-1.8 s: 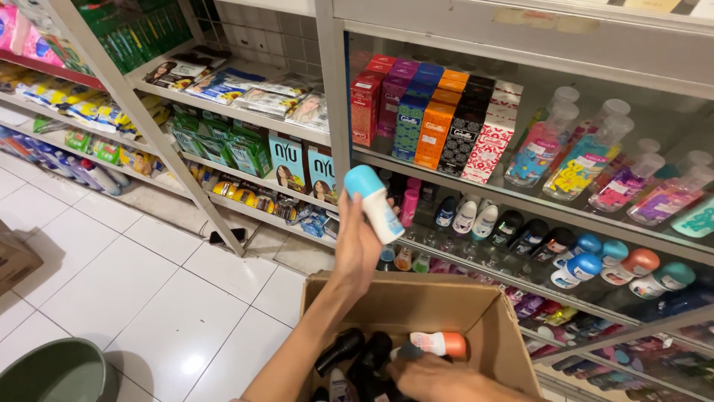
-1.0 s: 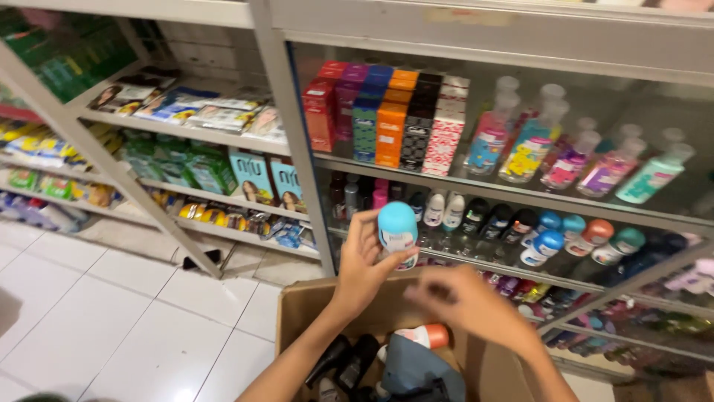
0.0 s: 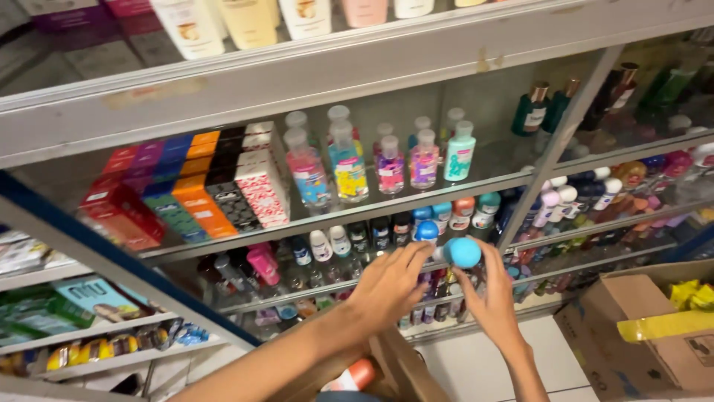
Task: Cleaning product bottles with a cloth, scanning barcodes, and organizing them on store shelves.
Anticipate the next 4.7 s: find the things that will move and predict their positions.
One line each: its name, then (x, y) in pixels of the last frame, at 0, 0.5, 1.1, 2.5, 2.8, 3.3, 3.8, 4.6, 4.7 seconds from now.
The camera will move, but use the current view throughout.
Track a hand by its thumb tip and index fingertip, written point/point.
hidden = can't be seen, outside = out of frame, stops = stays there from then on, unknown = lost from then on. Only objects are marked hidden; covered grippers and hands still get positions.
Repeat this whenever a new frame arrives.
white roll-on deodorant with light blue cap: (457, 254) (458, 232) (449, 231) stops
white roll-on deodorant with teal cap: hidden hidden hidden hidden hidden hidden outside (223, 332) (210, 337)
blue-gray cleaning cloth: (348, 398) (348, 398) (348, 398) (348, 398) (348, 398) outside outside (296, 288) (302, 260)
left hand: (425, 286)/(429, 246) (442, 244)/(449, 211) (438, 245)/(442, 210) (311, 333)/(298, 313) (269, 370)/(271, 358) outside/(250, 384) (263, 368)/(251, 353) (248, 348)/(218, 336) (235, 342)/(205, 328)
right hand: (452, 271)/(465, 240) (460, 241)/(469, 215) (454, 243)/(459, 226) (371, 306)/(370, 290) outside outside outside (267, 282)/(268, 276) (274, 272)/(278, 255)

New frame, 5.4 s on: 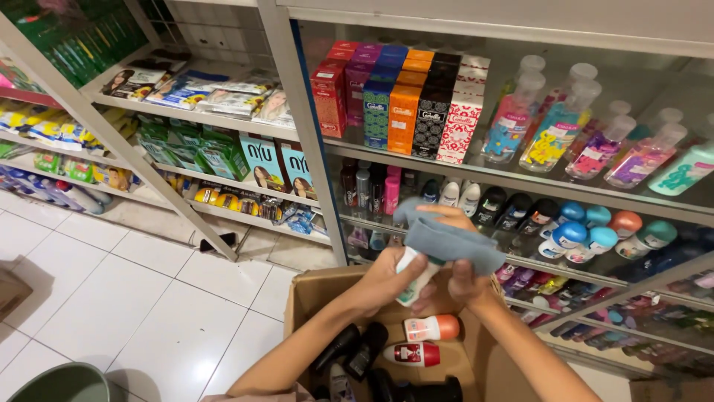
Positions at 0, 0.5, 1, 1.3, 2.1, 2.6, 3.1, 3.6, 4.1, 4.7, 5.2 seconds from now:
white roll-on deodorant with teal cap: (415, 275) (369, 214) (406, 256) (395, 253) (377, 210) (368, 200) (358, 211) (365, 209) (335, 203) (350, 212) (350, 212)
blue-gray cleaning cloth: (448, 239) (442, 221) (434, 230) (404, 229) (383, 247) (388, 249) (395, 255) (387, 252) (373, 276) (384, 255) (381, 253)
left hand: (427, 263)/(435, 271) (355, 214)/(389, 222) (406, 244)/(417, 229) (377, 226)/(395, 215) (358, 221)/(389, 210) (349, 212)/(371, 197) (367, 213)/(357, 198) (352, 212)/(359, 198) (307, 196)/(346, 191) (340, 202)/(365, 199) (341, 203)/(365, 202)
right hand: (457, 259)/(428, 223) (459, 227)/(452, 213) (418, 234)/(413, 215) (393, 244)/(389, 206) (381, 254)/(381, 206) (390, 258)/(387, 209) (383, 246)/(387, 215) (387, 251)/(387, 202) (366, 277)/(355, 240) (378, 267)/(363, 224) (385, 250)/(362, 224)

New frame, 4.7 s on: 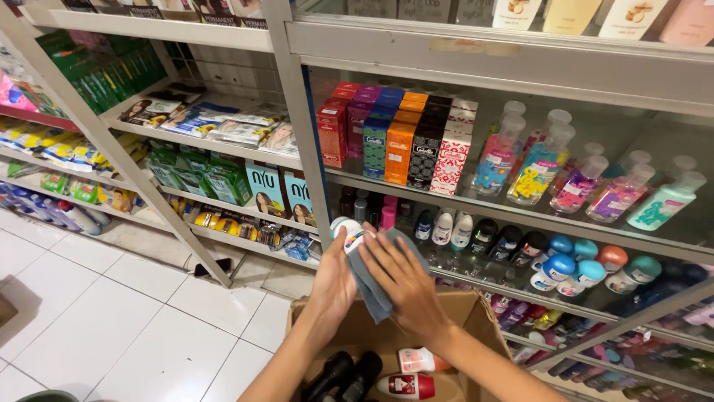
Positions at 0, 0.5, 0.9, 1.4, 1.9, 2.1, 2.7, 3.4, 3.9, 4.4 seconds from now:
white roll-on deodorant with teal cap: (349, 237) (349, 236) (336, 229) (345, 246) (385, 257) (388, 248) (326, 233) (310, 234) stops
blue-gray cleaning cloth: (382, 277) (379, 274) (404, 252) (379, 375) (351, 386) stops
black handheld barcode scanner: hidden hidden outside outside outside outside (365, 330) (383, 280) stops
left hand: (340, 227)/(365, 225) (341, 228)/(364, 227) (324, 223)/(342, 220) (349, 245)/(352, 250) (388, 249)/(395, 259) (386, 241)/(397, 241) (301, 217)/(343, 210) (274, 222)/(319, 214) stops
right hand: (375, 290)/(362, 247) (382, 274)/(362, 247) (401, 251)/(401, 230) (370, 391)/(393, 383) outside/(388, 401) outside (400, 365)/(384, 326) (389, 313)/(386, 301) (391, 311)/(384, 297) (392, 305)/(379, 293)

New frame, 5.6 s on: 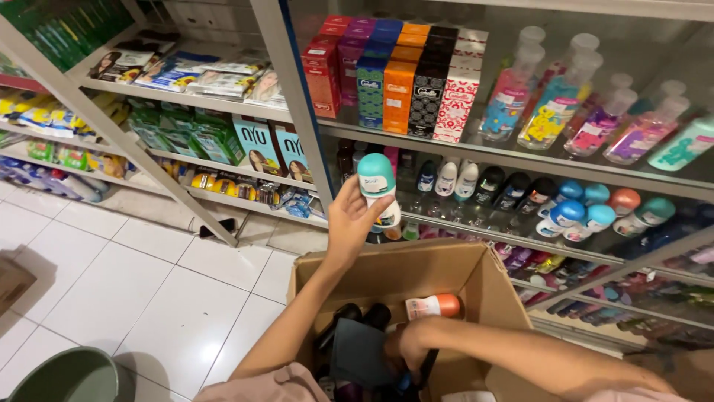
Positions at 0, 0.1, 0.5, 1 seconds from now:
white roll-on deodorant with teal cap: (378, 191) (383, 189) (446, 220) (589, 236)
black handheld barcode scanner: (417, 374) (432, 361) (432, 361) hidden
left hand: (387, 199)/(375, 175) (390, 201)/(377, 174) (440, 238)/(435, 200) (537, 245)/(542, 211)
right hand: (419, 386)/(398, 370) (411, 363)/(401, 350) (448, 244)/(466, 197) (566, 250)/(599, 221)

